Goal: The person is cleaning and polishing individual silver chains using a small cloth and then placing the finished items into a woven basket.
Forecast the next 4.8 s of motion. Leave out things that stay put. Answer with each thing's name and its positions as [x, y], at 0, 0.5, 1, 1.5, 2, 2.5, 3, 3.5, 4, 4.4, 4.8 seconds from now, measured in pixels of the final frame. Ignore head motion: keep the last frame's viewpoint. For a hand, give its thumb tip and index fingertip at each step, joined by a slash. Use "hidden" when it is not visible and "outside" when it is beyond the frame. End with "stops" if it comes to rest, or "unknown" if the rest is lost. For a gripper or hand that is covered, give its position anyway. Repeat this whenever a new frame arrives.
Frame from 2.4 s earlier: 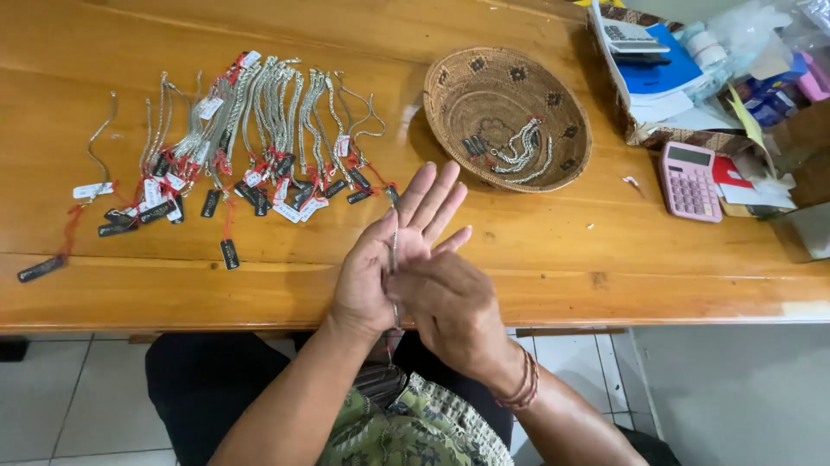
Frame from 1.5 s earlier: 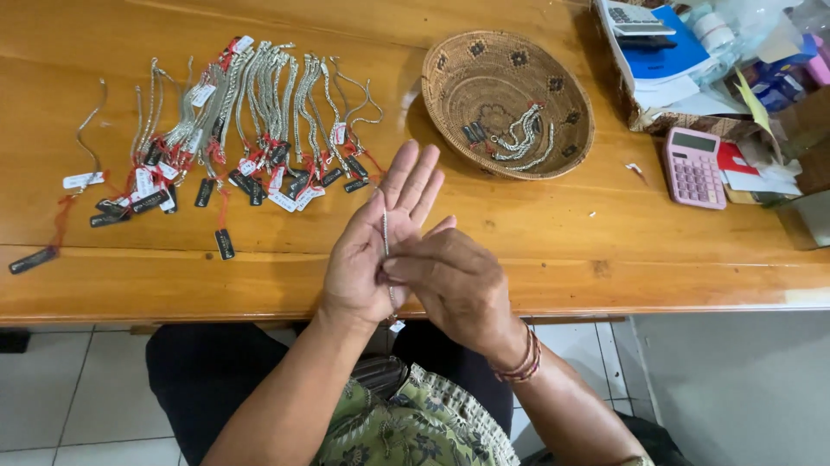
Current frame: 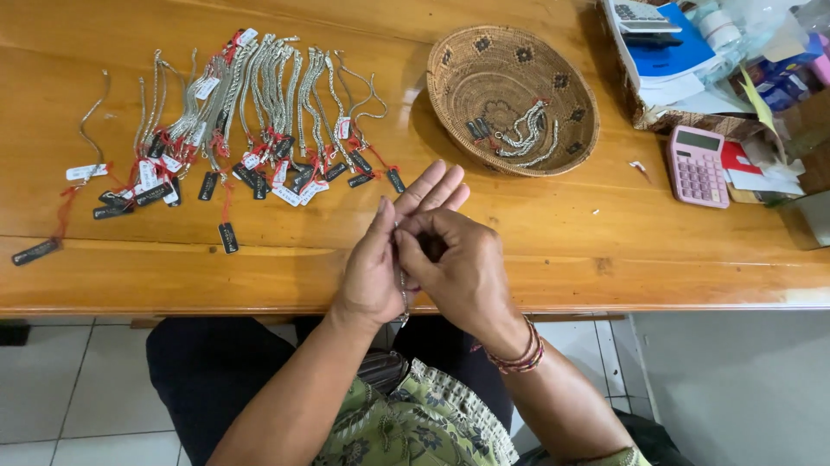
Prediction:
thin silver chain with red string and tags: [399, 269] [374, 250] [372, 243] [390, 242] [408, 256] [414, 251] [414, 256] [407, 257] [412, 251] [400, 265] [396, 260]
small maroon polishing cloth: [428, 246] [380, 270] [382, 320] [404, 300] [412, 313] hidden hidden hidden hidden [393, 311] [386, 319]
left hand: [386, 201]/[442, 169] [359, 173]/[410, 140] [348, 164]/[394, 130] [346, 189]/[404, 175] [401, 211]/[424, 202] [408, 209]/[445, 181] [401, 200]/[441, 172] [401, 198]/[442, 170] [408, 201]/[453, 170] [391, 190]/[431, 162] [385, 183]/[429, 152]
right hand: [401, 236]/[403, 246] [392, 275]/[388, 279] [384, 307]/[382, 299] [399, 280]/[400, 273] [412, 307]/[413, 300] [415, 274]/[411, 266] [422, 273]/[417, 270] [421, 293]/[405, 293] [427, 263]/[413, 259] [415, 303]/[397, 304] [399, 321]/[392, 311]

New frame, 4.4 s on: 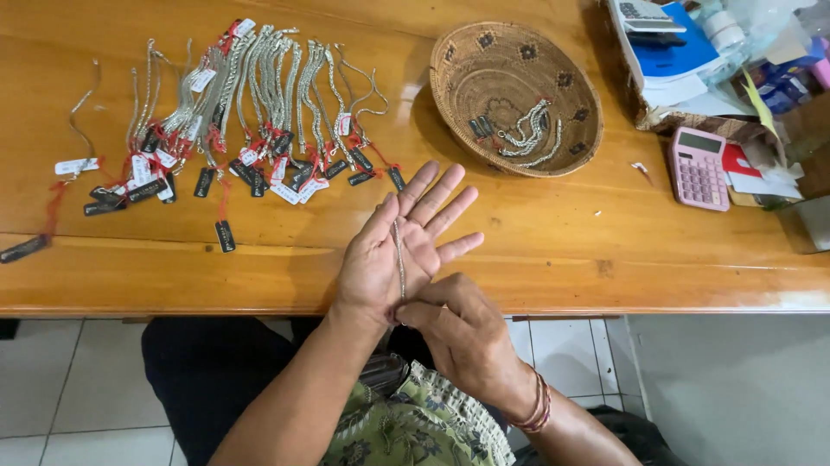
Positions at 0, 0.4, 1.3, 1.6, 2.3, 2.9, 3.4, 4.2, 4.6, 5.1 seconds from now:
thin silver chain with red string and tags: [401, 268] [397, 263] [406, 255] [411, 258] [413, 259] [409, 258] [409, 260] [399, 259] [395, 258] [401, 247]
small maroon polishing cloth: [394, 316] [387, 325] hidden hidden hidden hidden hidden [406, 293] hidden hidden
left hand: [392, 191]/[434, 162] [387, 184]/[432, 152] [409, 202]/[456, 176] [416, 207]/[458, 180] [420, 211]/[465, 183] [409, 206]/[454, 179] [411, 212]/[454, 184] [390, 199]/[434, 165] [416, 221]/[441, 152] [404, 197]/[453, 151]
right hand: [416, 309]/[397, 309] [400, 326]/[393, 316] [424, 261]/[415, 260] [420, 286]/[410, 293] [428, 280]/[416, 279] [427, 283]/[418, 284] [426, 276]/[416, 276] [420, 300]/[414, 294] [427, 248]/[422, 239] [412, 280]/[402, 277]

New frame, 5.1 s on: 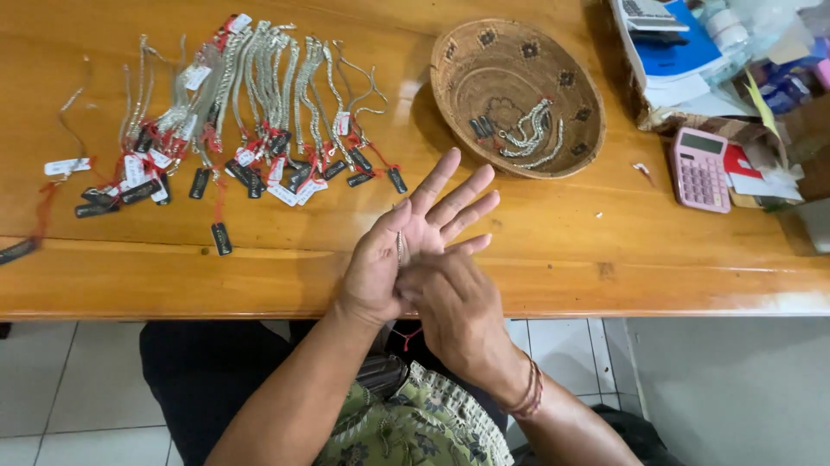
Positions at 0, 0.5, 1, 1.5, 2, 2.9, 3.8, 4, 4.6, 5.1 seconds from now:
left hand: [407, 202]/[457, 154] [416, 207]/[456, 164] [416, 209]/[462, 168] [399, 197]/[445, 157] [407, 199]/[447, 161] [400, 200]/[441, 153] [379, 194]/[419, 147] [377, 193]/[417, 139] [411, 209]/[438, 198] [389, 212]/[410, 213]
right hand: [415, 286]/[404, 284] [414, 285]/[407, 283] [428, 242]/[419, 237] [414, 284]/[404, 286] [430, 254]/[424, 249] [422, 243]/[412, 238] [405, 267]/[405, 254] [402, 268]/[399, 251] [425, 241]/[417, 240] [428, 249]/[426, 237]

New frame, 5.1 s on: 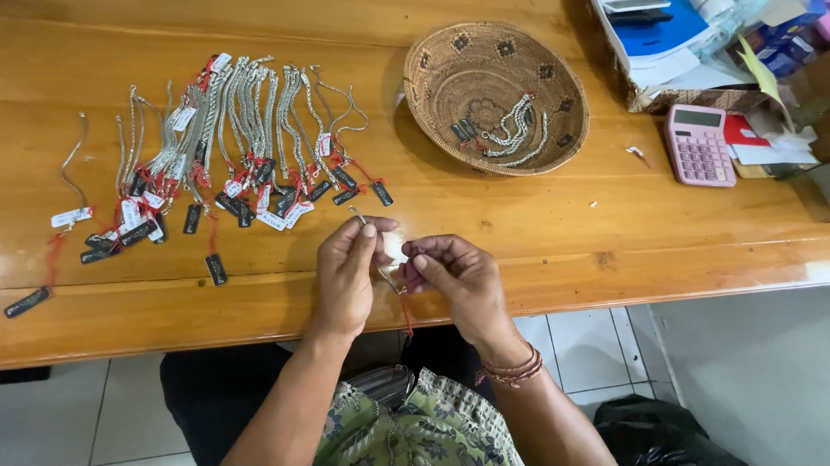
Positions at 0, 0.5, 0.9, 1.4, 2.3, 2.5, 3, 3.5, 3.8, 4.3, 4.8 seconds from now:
thin silver chain with red string and tags: [383, 269] [379, 256] [386, 249] [382, 244] [390, 275] [403, 251] [416, 268] [419, 273] [401, 264] [423, 246] [418, 253]
small maroon polishing cloth: [412, 269] [424, 258] [428, 250] [421, 256] [454, 271] [446, 260] [443, 254] [429, 255] [440, 264] [423, 278] [427, 278]
left hand: [371, 227]/[393, 226] [410, 252]/[413, 246] [412, 253]/[414, 259] [408, 251]/[410, 247] [391, 244]/[418, 241] [409, 254]/[435, 237] [418, 279]/[442, 257] [422, 278]/[445, 283] [386, 251]/[420, 228] [410, 249]/[427, 244] [422, 242]/[423, 243]
right hand: [414, 260]/[412, 247] [429, 250]/[426, 228] [418, 266]/[424, 234] [436, 262]/[417, 254] [460, 264]/[468, 245] [436, 266]/[452, 241] [424, 247]/[424, 227] [427, 230]/[424, 236] [451, 243]/[437, 239] [421, 263]/[416, 271] [425, 250]/[419, 288]

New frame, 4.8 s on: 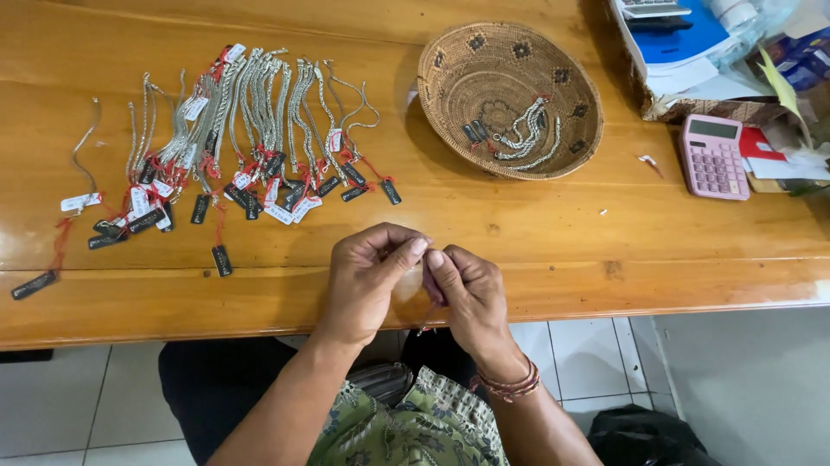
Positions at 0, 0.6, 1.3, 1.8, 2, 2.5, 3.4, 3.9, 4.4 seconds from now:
thin silver chain with red string and tags: [427, 254] [420, 262] [419, 260] [420, 260] [414, 258] [406, 255] [406, 255] [396, 251] [406, 255]
small maroon polishing cloth: [434, 280] [423, 290] [434, 294] [437, 300] [427, 293] [429, 301] [423, 275] [417, 279] [422, 282]
left hand: [431, 242]/[433, 244] [409, 236]/[415, 241] [397, 230]/[406, 240] [401, 231]/[409, 242] [391, 225]/[401, 235] [372, 214]/[384, 226] [383, 216]/[387, 209] [374, 207]/[378, 204] [385, 211]/[387, 208]
right hand: [434, 251]/[426, 289] [423, 273]/[409, 288] [434, 283]/[423, 281] [444, 269]/[432, 305] [429, 271]/[414, 289] [432, 280]/[415, 290] [414, 276]/[402, 285] [393, 285]/[389, 289] [399, 282]/[404, 297]

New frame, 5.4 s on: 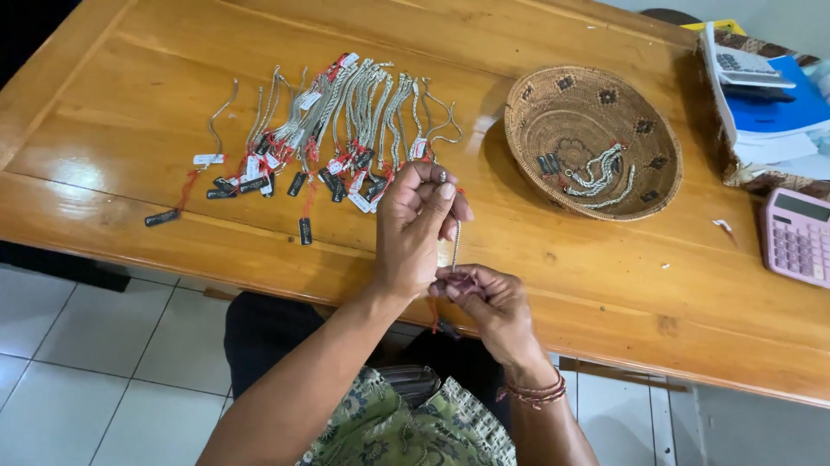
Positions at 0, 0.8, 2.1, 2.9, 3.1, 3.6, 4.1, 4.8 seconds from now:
thin silver chain with red string and tags: [456, 242] [480, 252] [481, 252] [493, 256] [490, 262] [495, 294] [491, 296] [483, 271]
small maroon polishing cloth: [460, 285] [486, 289] [495, 282] [508, 269] [498, 268] [511, 271] [505, 280] [485, 287]
left hand: [447, 186]/[451, 186] [471, 186]/[475, 182] [491, 214]/[491, 218] [499, 236]/[495, 237] [491, 226]/[488, 229] [499, 246]/[495, 252] [502, 252]/[499, 250] [483, 244]/[485, 257]
right hand: [439, 289]/[434, 278] [469, 295]/[464, 301] [476, 272]/[469, 273] [488, 262]/[486, 277] [485, 260]/[475, 260] [490, 263]/[486, 275] [484, 272]/[488, 282] [494, 278]/[481, 272]

